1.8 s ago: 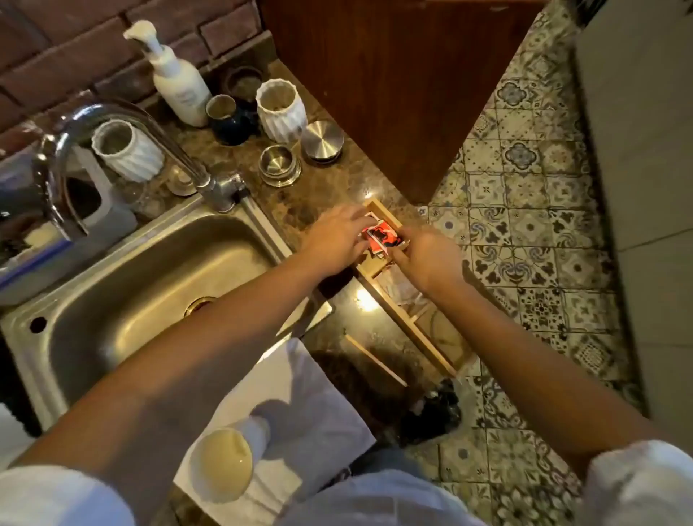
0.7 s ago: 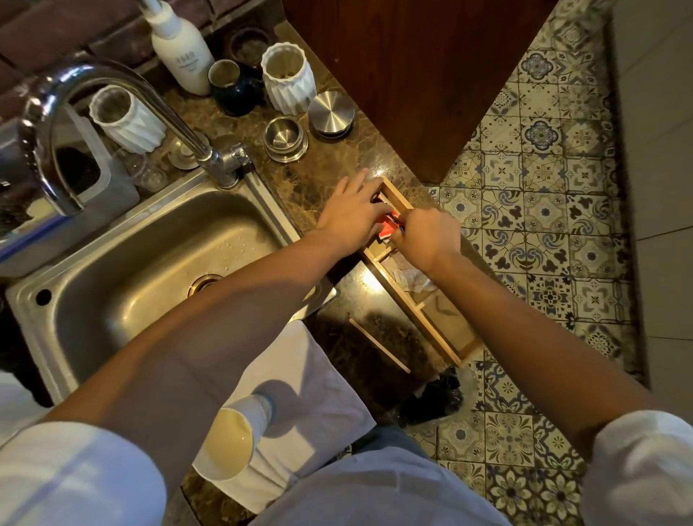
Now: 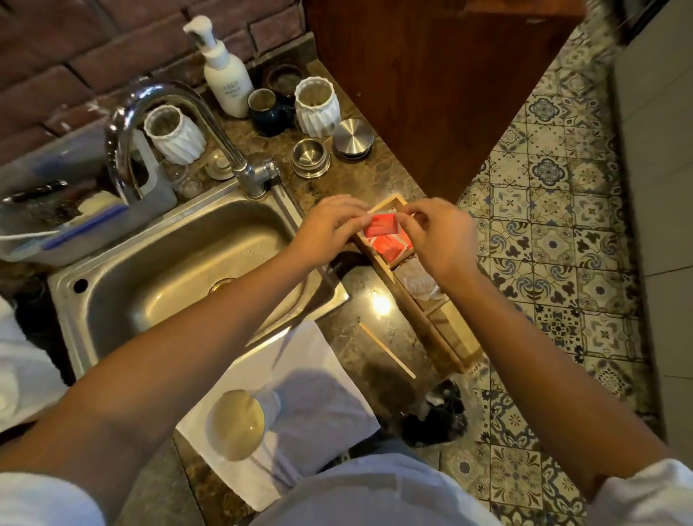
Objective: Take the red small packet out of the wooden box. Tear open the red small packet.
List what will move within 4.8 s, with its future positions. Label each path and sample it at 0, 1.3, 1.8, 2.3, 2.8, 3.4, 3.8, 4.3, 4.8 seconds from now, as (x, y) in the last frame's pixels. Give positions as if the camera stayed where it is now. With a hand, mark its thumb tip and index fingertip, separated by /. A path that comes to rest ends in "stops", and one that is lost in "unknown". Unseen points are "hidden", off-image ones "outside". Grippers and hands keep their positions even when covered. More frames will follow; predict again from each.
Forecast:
small red packet: (380, 224) (123, 459) (123, 476) (130, 474) (121, 509) (132, 513) (135, 510) (125, 521) outside
left hand: (365, 219)/(370, 218) (94, 426)/(88, 433) (96, 443)/(95, 440) (98, 454)/(110, 439) (84, 492)/(102, 483) (96, 502)/(116, 490) (115, 505)/(135, 490) (118, 500)/(137, 493) (141, 501)/(159, 507)
right hand: (401, 211)/(400, 209) (119, 431)/(111, 414) (112, 464)/(122, 440) (123, 457)/(136, 432) (123, 481)/(128, 458) (152, 485)/(155, 471) (167, 486)/(167, 475) (149, 486)/(142, 481) (153, 506)/(166, 497)

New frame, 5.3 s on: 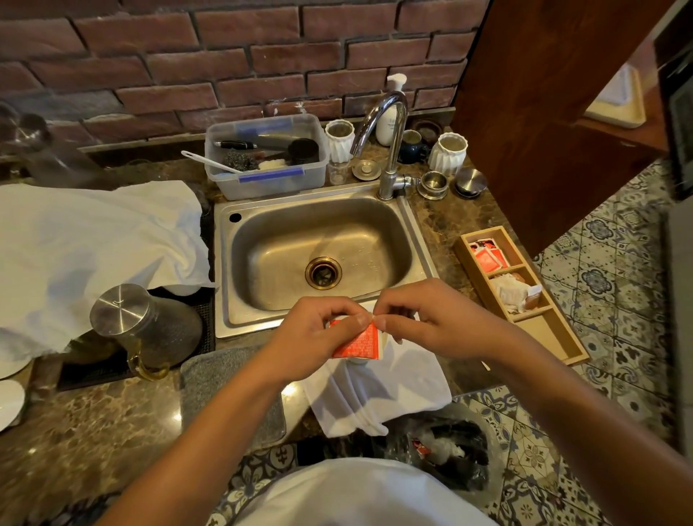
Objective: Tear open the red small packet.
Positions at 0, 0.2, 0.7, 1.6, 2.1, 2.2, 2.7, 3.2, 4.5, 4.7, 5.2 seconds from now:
small red packet: (358, 339) (359, 345) (363, 355) (364, 357) (360, 367) (362, 365) (361, 355) (361, 356) (360, 350) (360, 350) (366, 340)
left hand: (365, 315)/(372, 325) (369, 320)/(375, 329) (370, 326)/(379, 335) (376, 329)/(380, 340) (375, 344)/(378, 358) (373, 341)/(379, 355) (369, 332)/(377, 347) (379, 344)/(383, 350) (380, 340)/(381, 354) (378, 341)/(378, 356) (381, 327)/(385, 344)
right hand: (377, 319)/(378, 327) (378, 326)/(382, 333) (376, 334)/(384, 340) (380, 336)/(380, 341) (381, 353)/(379, 360) (383, 349)/(378, 356) (381, 340)/(379, 346) (383, 344)/(385, 355) (384, 347)/(384, 354) (383, 344)/(378, 349) (388, 322)/(380, 328)

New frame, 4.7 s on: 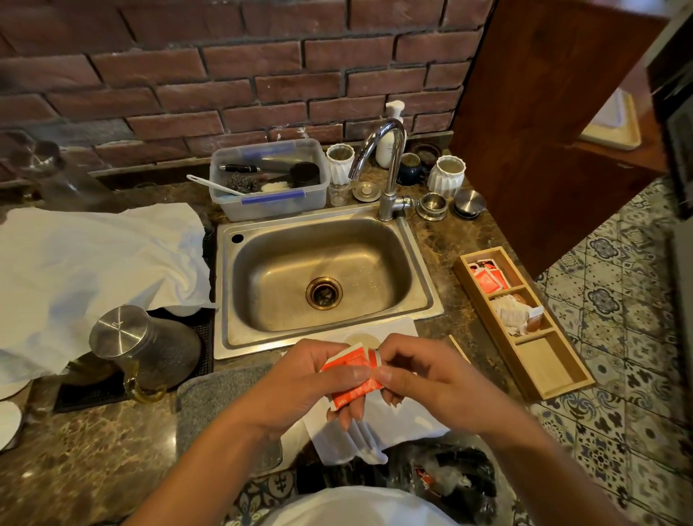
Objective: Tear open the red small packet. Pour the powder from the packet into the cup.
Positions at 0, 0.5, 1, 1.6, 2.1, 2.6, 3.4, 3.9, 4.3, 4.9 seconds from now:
small red packet: (353, 375) (358, 366) (357, 366) (354, 382) (360, 364) (355, 358) (371, 377) (367, 377) (358, 371) (348, 376)
thin red packet strip: hidden hidden hidden hidden (395, 346) (432, 340) (453, 371) stops
left hand: (371, 366)/(372, 382) (374, 352)/(378, 370) (368, 358)/(375, 374) (380, 380)/(383, 400) (378, 355)/(390, 373) (374, 350)/(383, 355) (384, 375)/(389, 376) (379, 373)/(387, 371) (357, 352)/(368, 360) (352, 359)/(359, 370)
right hand: (376, 369)/(372, 374) (381, 347)/(373, 353) (382, 368)/(383, 379) (382, 374)/(378, 381) (392, 348)/(382, 356) (432, 353)/(427, 359) (456, 379)/(456, 385) (466, 370)/(468, 369) (388, 376)/(383, 375) (363, 383)/(363, 382)

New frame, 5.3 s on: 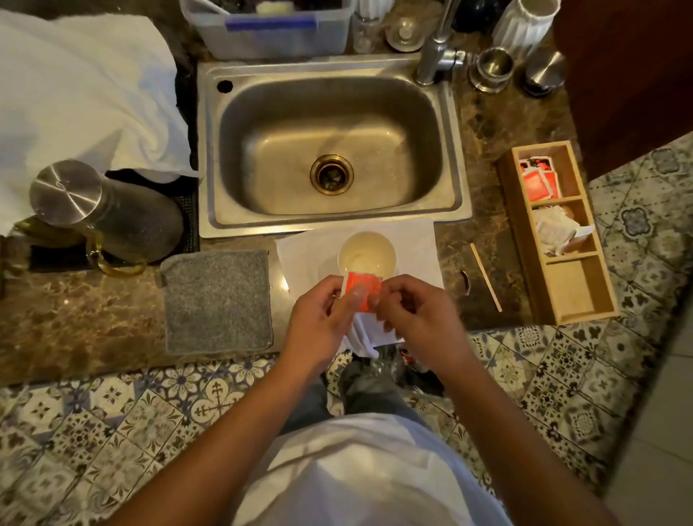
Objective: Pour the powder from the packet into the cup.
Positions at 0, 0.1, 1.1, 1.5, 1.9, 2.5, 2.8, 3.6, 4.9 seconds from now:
left hand: (362, 280)/(367, 286) (361, 280)/(359, 290) (363, 278)/(361, 307) (359, 279)/(355, 313) (358, 282)/(353, 316) (361, 282)/(355, 312) (358, 282)/(358, 312) (355, 280)/(354, 308) (359, 284)/(361, 308)
right hand: (380, 296)/(373, 300) (381, 293)/(377, 297) (381, 282)/(382, 316) (378, 283)/(381, 317) (377, 287)/(382, 320) (380, 285)/(384, 317) (380, 283)/(383, 314) (380, 282)/(388, 312) (378, 286)/(382, 316)

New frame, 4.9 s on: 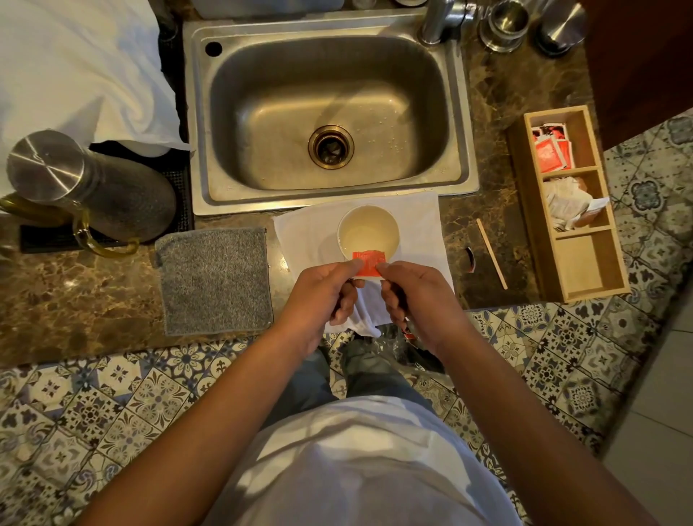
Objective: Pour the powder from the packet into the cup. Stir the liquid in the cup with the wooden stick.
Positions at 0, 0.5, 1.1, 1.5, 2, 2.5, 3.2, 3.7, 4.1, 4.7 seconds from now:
small red packet: (369, 265) (371, 275) (368, 273) (369, 270) (369, 266) (406, 252) (482, 269) (487, 268) stops
left hand: (361, 262)/(363, 286) (363, 272)/(363, 295) (355, 268)/(362, 289) (354, 266)/(360, 288) (358, 265)/(358, 296) (375, 260)/(383, 281) (461, 266)/(459, 275) (431, 280)/(425, 278) (362, 296)/(361, 295) (411, 296)/(407, 266)
right hand: (381, 263)/(385, 295) (379, 266)/(378, 295) (384, 266)/(380, 291) (385, 264)/(381, 291) (382, 265)/(380, 293) (414, 261)/(413, 287) (481, 276)/(473, 287) (485, 278)/(491, 271) (467, 273)/(471, 266) (500, 276)/(512, 272)

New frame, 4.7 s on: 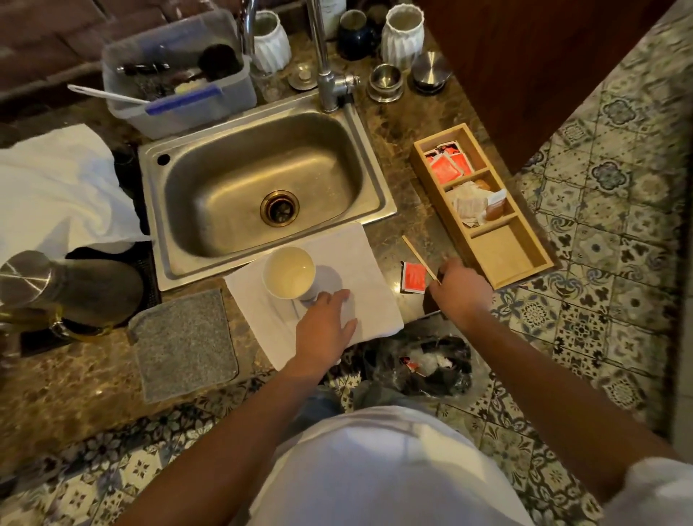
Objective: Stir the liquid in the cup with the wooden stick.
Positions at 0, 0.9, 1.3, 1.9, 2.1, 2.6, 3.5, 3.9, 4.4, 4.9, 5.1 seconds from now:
wooden stir stick: (421, 259) (428, 243) (334, 253) (306, 290) (311, 292) (303, 284) (279, 257) (286, 255) (294, 262) (297, 262) (300, 261)
left hand: (354, 316)/(346, 291) (360, 320)/(351, 295) (283, 337)/(294, 334) (269, 275)/(266, 256) stops
right hand: (435, 280)/(446, 274) (427, 275)/(436, 286) (350, 290)/(349, 300) (325, 313)/(333, 320) (328, 314)/(338, 321) (324, 301)/(327, 307) (311, 245)/(300, 249) (308, 248)/(304, 248) (300, 260)/(300, 254) (289, 261)/(297, 257) (290, 261)/(300, 255)

